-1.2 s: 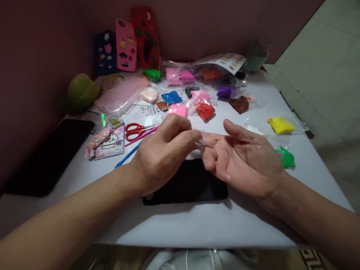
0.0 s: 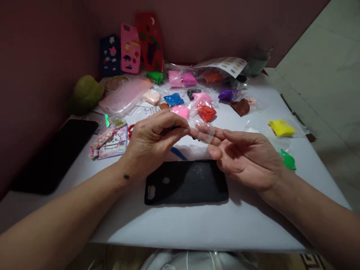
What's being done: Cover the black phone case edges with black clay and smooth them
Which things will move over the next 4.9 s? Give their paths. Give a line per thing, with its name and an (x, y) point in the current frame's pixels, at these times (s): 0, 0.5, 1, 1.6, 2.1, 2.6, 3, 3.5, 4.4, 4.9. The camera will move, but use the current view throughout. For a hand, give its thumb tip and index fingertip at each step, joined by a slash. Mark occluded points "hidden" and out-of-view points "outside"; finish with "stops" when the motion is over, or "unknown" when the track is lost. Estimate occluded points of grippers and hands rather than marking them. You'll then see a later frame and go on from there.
black clay lump: (172, 130) (167, 126) (180, 132) (196, 140) (184, 129) (169, 121) (177, 137) (178, 133) (190, 133) (179, 132)
small clear plastic wrapper: (204, 131) (202, 124) (206, 131) (209, 137) (205, 136) (206, 134) (210, 135) (210, 131) (209, 137) (209, 135)
left hand: (190, 129)/(190, 132) (188, 127)/(187, 133) (192, 128)/(191, 131) (197, 143)/(205, 140) (191, 135)/(193, 133) (185, 121)/(186, 122) (198, 143)/(192, 139) (198, 138)/(196, 135) (199, 131)/(196, 128) (199, 136)/(198, 130)
right hand: (217, 133)/(201, 127) (210, 139)/(208, 128) (206, 135)/(196, 137) (207, 133)/(204, 149) (206, 135)/(202, 149) (215, 126)/(210, 126) (215, 127)/(210, 129) (211, 133)/(217, 141) (214, 142)/(216, 147) (213, 140)/(219, 145)

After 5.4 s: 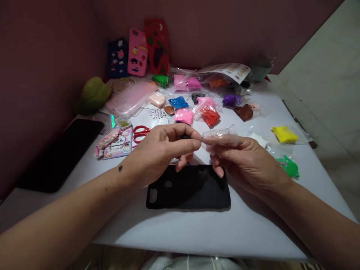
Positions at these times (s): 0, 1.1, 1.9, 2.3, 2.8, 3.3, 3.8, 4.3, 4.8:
black clay lump: (186, 137) (186, 149) (190, 153) (190, 153) (193, 152) (192, 131) (192, 139) (190, 144) (194, 148)
small clear plastic wrapper: (217, 136) (213, 146) (218, 144) (218, 149) (219, 149) (225, 134) (222, 140) (215, 145) (219, 145)
left hand: (204, 144)/(202, 145) (202, 149)/(201, 154) (199, 153)/(201, 158) (201, 153)/(204, 158) (207, 153)/(209, 157) (202, 135)/(203, 127) (208, 144)/(207, 143) (200, 148)/(203, 150) (199, 148)/(204, 152)
right hand: (211, 150)/(206, 141) (209, 150)/(214, 150) (205, 157)/(212, 153) (212, 147)/(222, 155) (215, 144)/(219, 157) (215, 141)/(213, 129) (208, 150)/(215, 145) (210, 148)/(212, 149) (210, 154)/(217, 162)

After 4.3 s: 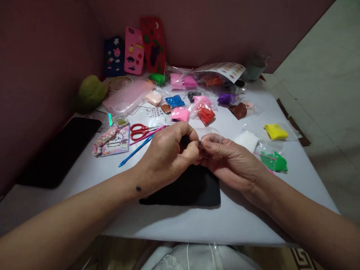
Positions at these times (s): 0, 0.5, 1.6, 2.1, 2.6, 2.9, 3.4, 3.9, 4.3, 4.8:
black clay lump: (184, 141) (188, 144) (188, 127) (196, 136) (188, 131) (183, 133) (182, 135) (181, 137) (180, 138) (182, 150)
small clear plastic wrapper: (207, 141) (210, 141) (214, 131) (212, 133) (214, 129) (215, 130) (216, 153) (208, 148) (205, 144) (204, 145)
left hand: (193, 145)/(196, 146) (192, 144)/(197, 148) (194, 132)/(199, 121) (207, 144)/(198, 139) (194, 126)/(190, 122) (189, 122)/(193, 129) (217, 146)/(208, 154) (204, 140)/(194, 147) (200, 143)/(194, 147) (195, 148)/(193, 155)
right hand: (202, 144)/(204, 145) (201, 149)/(208, 156) (211, 134)/(214, 136) (208, 135)/(207, 135) (211, 133)/(209, 131) (220, 128)/(220, 134) (223, 142)/(224, 167) (220, 163)/(199, 152) (200, 150)/(204, 152) (201, 150)/(211, 145)

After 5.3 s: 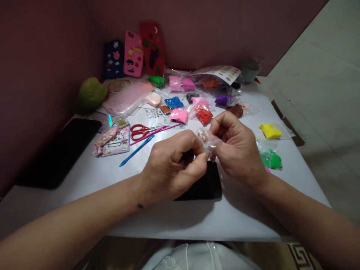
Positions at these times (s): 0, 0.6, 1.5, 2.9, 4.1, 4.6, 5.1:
black clay lump: (188, 156) (187, 157) (186, 159) hidden hidden hidden (168, 113)
small clear plastic wrapper: (206, 142) (206, 146) (206, 145) (205, 142) (160, 89) hidden hidden
left hand: (200, 151)/(198, 160) (201, 157)/(199, 169) (202, 156)/(198, 169) (200, 150)/(193, 161) (162, 97)/(154, 99) (133, 61)/(130, 65) (169, 115)/(178, 107)
right hand: (203, 139)/(214, 139) (200, 138)/(221, 151) (205, 141)/(193, 134) (212, 134)/(219, 127) (215, 129)/(224, 142) (209, 132)/(215, 142) (210, 135)/(215, 147)

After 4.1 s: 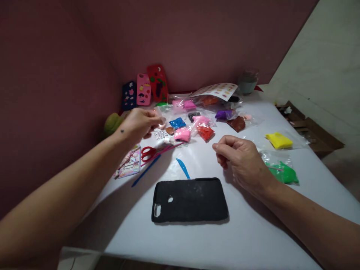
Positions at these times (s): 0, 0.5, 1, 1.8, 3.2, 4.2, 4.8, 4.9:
black clay lump: hidden hidden (168, 138) (164, 140) (180, 155) (189, 170) (195, 169) (196, 168)
left hand: (166, 122)/(158, 126) (143, 96)/(141, 99) (169, 140)/(176, 132) (169, 134)/(163, 140) (184, 162)/(185, 147) (199, 182)/(187, 168) (197, 174)/(197, 171) (195, 171)/(196, 169)
right hand: (213, 147)/(223, 159) (209, 149)/(216, 159) (208, 153)/(215, 164) (205, 161)/(212, 171) (207, 157)/(213, 168) (193, 168)/(195, 181) (193, 174)/(199, 183) (194, 174)/(199, 179)

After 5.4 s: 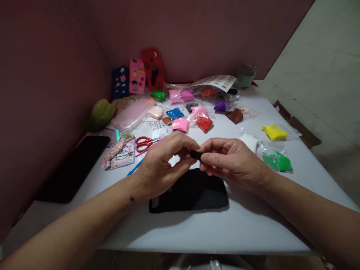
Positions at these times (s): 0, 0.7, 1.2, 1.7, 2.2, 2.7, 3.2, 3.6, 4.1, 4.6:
black clay lump: (196, 154) (213, 132) (206, 141) (205, 144) (220, 133) (186, 143) (187, 147) (188, 151) (215, 123) (212, 127)
blue plastic clay knife: (180, 162) (180, 162) (186, 153) (173, 139) (173, 141) hidden hidden hidden hidden (179, 135)
left hand: (194, 159)/(200, 154) (171, 128)/(167, 128) (175, 151)/(175, 153) (171, 135)/(173, 136) (179, 134)/(172, 141) (194, 157)/(195, 138) (189, 151)/(192, 149) (190, 154)/(191, 156) (177, 137)/(180, 128) (177, 124)/(174, 130)
right hand: (198, 157)/(198, 156) (211, 138)/(214, 133) (204, 144)/(206, 142) (202, 151)/(204, 143) (219, 135)/(219, 134) (185, 143)/(193, 152) (188, 146)/(192, 155) (189, 153)/(196, 160) (212, 120)/(207, 115) (202, 126)/(210, 134)

